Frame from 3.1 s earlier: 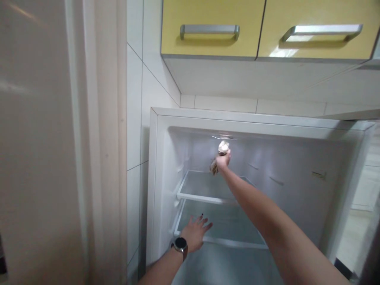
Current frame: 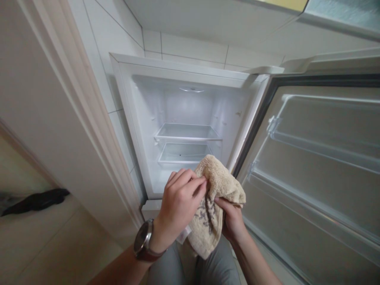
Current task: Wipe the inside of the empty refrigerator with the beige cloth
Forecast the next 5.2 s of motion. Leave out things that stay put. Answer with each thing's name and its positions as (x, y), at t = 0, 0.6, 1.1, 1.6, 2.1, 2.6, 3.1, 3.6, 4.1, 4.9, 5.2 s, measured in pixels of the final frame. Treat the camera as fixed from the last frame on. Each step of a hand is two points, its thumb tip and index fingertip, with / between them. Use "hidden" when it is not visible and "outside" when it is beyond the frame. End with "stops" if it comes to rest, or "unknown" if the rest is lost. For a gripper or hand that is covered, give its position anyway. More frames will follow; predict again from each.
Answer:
beige patterned cloth: (213, 203) (212, 204) (217, 205) (212, 214) (207, 221) (206, 222) (208, 223) (207, 215) (205, 218) (207, 219) (207, 221)
left hand: (203, 180)/(206, 184) (194, 176)/(196, 181) (210, 196)/(215, 185) (207, 193)/(201, 168) (202, 184)/(201, 180) (197, 178)/(197, 190) (180, 169)/(184, 184) (201, 187)/(203, 177) (201, 187)/(201, 181) (195, 189)/(197, 184) (202, 194)/(195, 183)
right hand: (213, 198)/(214, 180) (218, 195)/(215, 182) (226, 196)/(217, 181) (220, 207)/(210, 192) (216, 212)/(207, 196) (216, 214)/(208, 197) (218, 214)/(207, 198) (210, 210)/(206, 195) (210, 212)/(206, 195) (213, 211)/(208, 195) (214, 214)/(207, 197)

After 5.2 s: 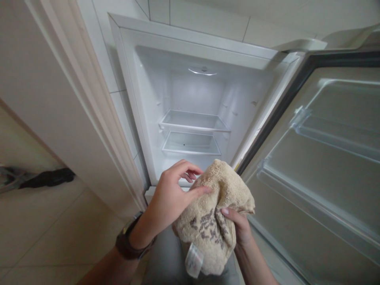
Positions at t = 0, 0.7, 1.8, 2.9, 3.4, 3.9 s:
beige patterned cloth: (214, 215) (209, 218) (208, 215) (219, 201) (189, 187) (175, 170)
left hand: (211, 188)/(204, 175) (209, 181)/(203, 176) (206, 188)/(198, 194) (190, 198)/(202, 198) unknown
right hand: (221, 209)/(213, 190) (218, 211)/(210, 192) (217, 208)/(208, 192) (228, 196)/(215, 198) (199, 194)/(202, 183) (199, 170)/(199, 168)

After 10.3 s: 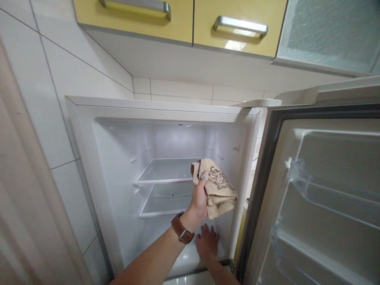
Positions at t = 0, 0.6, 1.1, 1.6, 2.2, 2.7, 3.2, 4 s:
beige patterned cloth: (214, 187) (232, 160) (188, 218) (87, 141) (124, 219) (137, 253) (157, 241) (168, 229)
left hand: (213, 176)/(216, 172) (239, 178)/(238, 170) (179, 205)/(186, 203) (109, 170)/(113, 142) (127, 241)/(137, 218) (142, 272)/(144, 277) (167, 249)/(169, 236) (172, 233)/(179, 225)

